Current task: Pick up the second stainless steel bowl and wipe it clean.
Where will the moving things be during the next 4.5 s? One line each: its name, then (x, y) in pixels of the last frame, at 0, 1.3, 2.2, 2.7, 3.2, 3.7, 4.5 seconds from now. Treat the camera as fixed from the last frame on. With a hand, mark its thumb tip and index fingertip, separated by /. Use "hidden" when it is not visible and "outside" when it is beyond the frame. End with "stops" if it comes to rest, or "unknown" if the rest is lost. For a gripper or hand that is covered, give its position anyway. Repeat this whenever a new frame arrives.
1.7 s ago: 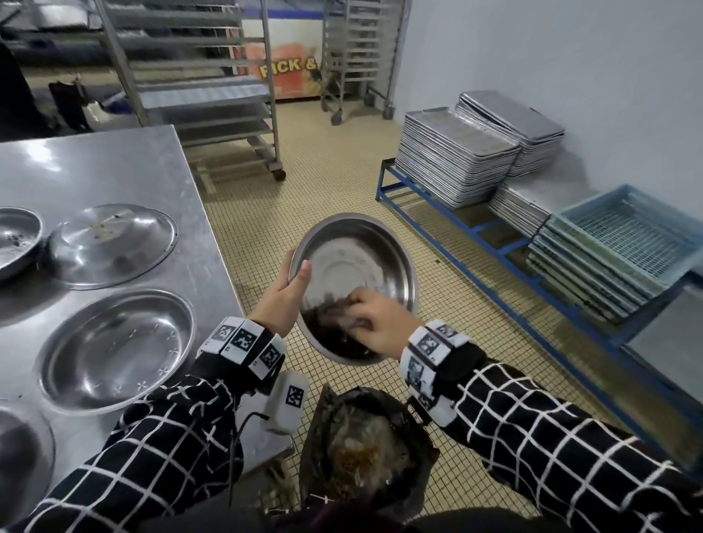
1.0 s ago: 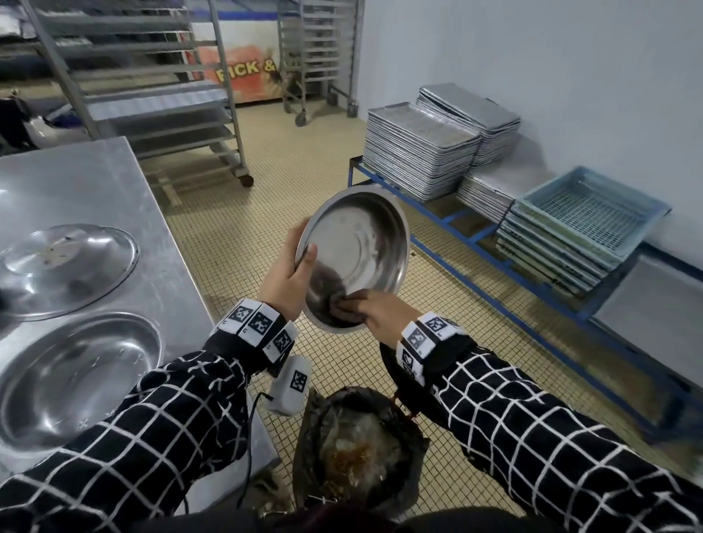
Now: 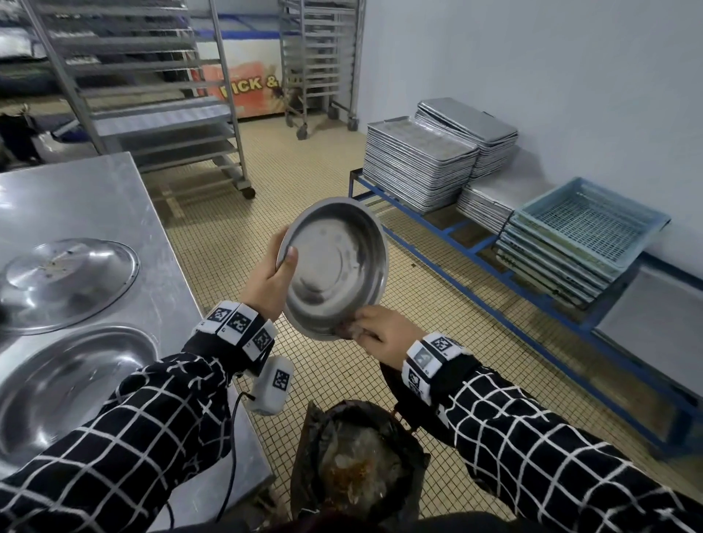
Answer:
stainless steel bowl: (333, 268) (331, 231) (325, 272) (323, 255) (304, 272) (322, 264) (342, 292)
grey-brown wiping cloth: (347, 327) (302, 286) (378, 242) (392, 271) (319, 298) (332, 306) (395, 255)
left hand: (295, 244)/(298, 227) (281, 222)/(280, 201) (272, 238)/(284, 229) (285, 274)/(261, 237) (264, 267)/(264, 260) (279, 253)/(260, 237) (298, 265)/(295, 256)
right hand: (352, 334)/(345, 333) (311, 299)/(301, 276) (375, 232)/(383, 215) (385, 260)/(385, 265) (318, 296)/(319, 289) (321, 320)/(307, 314) (386, 261)/(390, 259)

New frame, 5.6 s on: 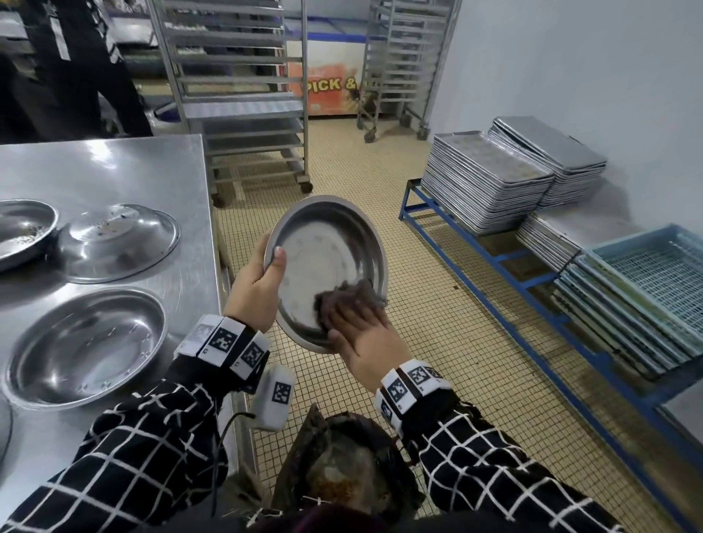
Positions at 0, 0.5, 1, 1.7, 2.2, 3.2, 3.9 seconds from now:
stainless steel bowl: (326, 274) (334, 287) (347, 314) (320, 274) (325, 270) (340, 302) (348, 279)
grey-brown wiping cloth: (348, 303) (374, 284) (415, 297) (368, 281) (331, 304) (399, 267) (425, 274)
left hand: (280, 244)/(274, 228) (290, 249)/(305, 244) (309, 274)/(313, 261) (282, 279)/(276, 259) (284, 264)/(282, 235) (292, 282)/(297, 276) (293, 272)/(309, 268)
right hand: (331, 333)/(329, 308) (361, 308)/(364, 278) (400, 305)/(401, 308) (346, 301)/(341, 291) (325, 323)/(318, 323) (392, 272)/(389, 255) (414, 274)/(418, 252)

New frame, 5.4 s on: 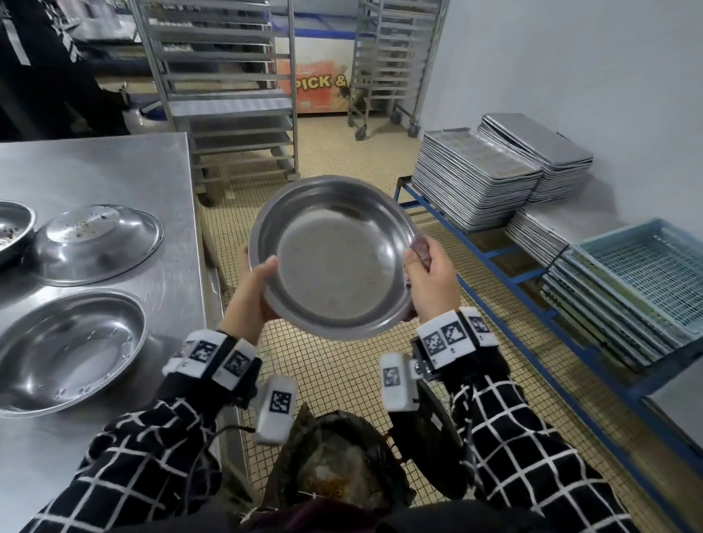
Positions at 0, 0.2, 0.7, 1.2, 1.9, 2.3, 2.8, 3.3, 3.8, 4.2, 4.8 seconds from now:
stainless steel bowl: (335, 256) (331, 275) (343, 243) (312, 227) (306, 263) (340, 306) (339, 282) (331, 282) (342, 280) (344, 297) (330, 321)
grey-brown wiping cloth: (420, 255) (411, 246) (429, 251) (369, 312) (318, 323) (383, 285) (373, 281) (378, 272) (399, 254) (366, 261) (361, 268)
left hand: (281, 256)/(278, 246) (264, 250)/(286, 249) (298, 255)/(295, 246) (264, 234)/(259, 223) (261, 260)/(247, 229) (298, 264)/(299, 280) (278, 248)/(300, 259) (273, 246)/(291, 264) (286, 250)/(308, 263) (295, 264)/(311, 279) (309, 278)/(312, 296)
right hand: (407, 249)/(406, 237) (403, 249)/(397, 245) (415, 245)/(414, 234) (384, 280)/(373, 282) (321, 333)/(315, 321) (386, 282)/(376, 277) (358, 314)/(368, 270) (368, 301)/(387, 261) (400, 260)/(422, 227) (344, 296)/(363, 253) (363, 281)/(365, 264)

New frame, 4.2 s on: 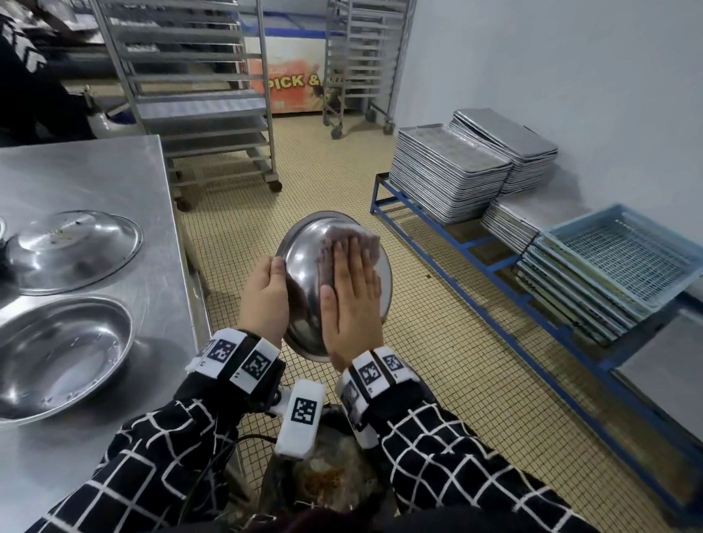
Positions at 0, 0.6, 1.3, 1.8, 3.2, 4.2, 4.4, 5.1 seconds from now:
stainless steel bowl: (330, 286) (318, 310) (321, 299) (339, 309) (330, 293) (317, 311) (322, 302) (324, 303)
grey-brown wiping cloth: (348, 251) (344, 257) (371, 254) (405, 289) (385, 260) (341, 256) (375, 272) (385, 266)
left hand: (280, 257)/(297, 270) (295, 269)/(298, 287) (298, 258)/(300, 282) (281, 281)/(293, 282) (291, 253)/(297, 278) (288, 258)/(299, 277) (276, 260)/(286, 283) (279, 261)/(289, 282)
right hand: (329, 285)/(345, 243) (347, 269)/(348, 253) (369, 274)/(378, 244) (408, 277)/(395, 282) (392, 260)/(381, 246) (329, 286)/(329, 262) (376, 278)/(378, 259) (388, 275)/(384, 260)

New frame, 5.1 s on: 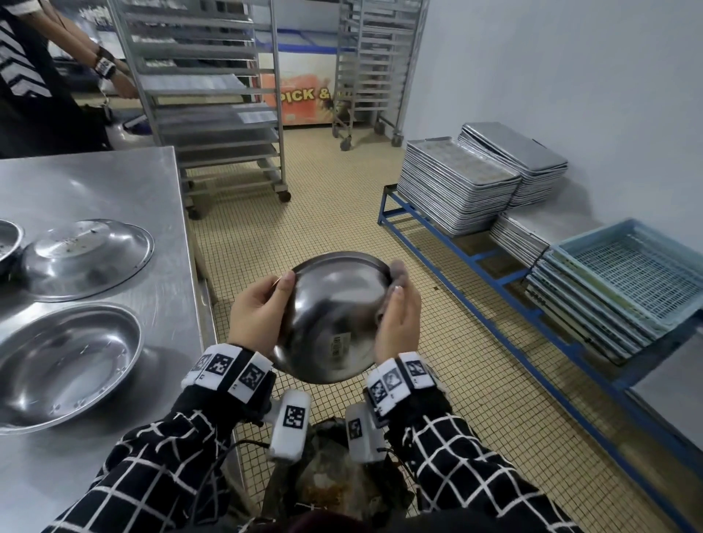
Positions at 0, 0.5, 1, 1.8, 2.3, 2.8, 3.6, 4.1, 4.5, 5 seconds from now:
stainless steel bowl: (333, 316) (349, 336) (333, 323) (336, 299) (356, 299) (351, 325) (333, 311) (269, 309) outside outside
grey-brown wiping cloth: (394, 280) (386, 280) (353, 266) (363, 246) (426, 294) (376, 279) (389, 341) (326, 396) (181, 461) outside
left hand: (289, 274)/(298, 294) (315, 295)/(321, 297) (311, 268)/(322, 289) (309, 260)/(315, 293) (291, 271)/(301, 273) (338, 284)/(341, 294) (282, 268)/(287, 304) (210, 319)/(216, 298) outside outside
right hand: (397, 290)/(393, 274) (387, 279)/(383, 290) (346, 289)/(346, 267) (364, 265)/(369, 240) (433, 277)/(418, 275) (378, 275)/(374, 277) (412, 296)/(378, 311) (331, 343)/(328, 349) (160, 373)/(163, 364) outside

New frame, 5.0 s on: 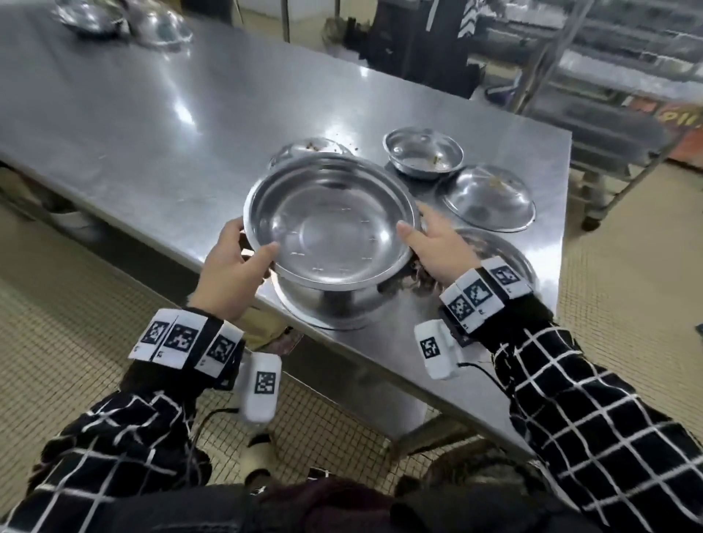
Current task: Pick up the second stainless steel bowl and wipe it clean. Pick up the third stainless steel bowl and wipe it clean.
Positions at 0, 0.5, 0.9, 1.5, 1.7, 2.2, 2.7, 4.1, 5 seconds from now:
stainless steel bowl: (332, 222) (216, 133) (224, 162) (225, 171) (243, 175) (243, 175) hidden hidden hidden
grey-brown wiping cloth: (415, 275) (313, 179) (294, 177) (291, 170) (313, 151) (452, 159) hidden outside outside
stainless steel bowl with crumbs: (423, 153) (423, 153) (423, 153) (423, 153) (423, 153) (423, 153) (423, 171) (659, 225) outside
left hand: (276, 239)/(263, 221) (190, 181)/(177, 163) (209, 208)/(186, 197) (202, 194)/(167, 179) (232, 156)/(209, 136) (394, 127)/(379, 122) (405, 166)/(392, 168) (601, 174)/(605, 162) outside
right hand: (395, 215)/(396, 200) (288, 138)/(294, 115) (275, 167)/(268, 145) (281, 168)/(283, 157) (309, 138)/(310, 125) (460, 131)/(462, 136) (465, 154)/(465, 159) outside outside

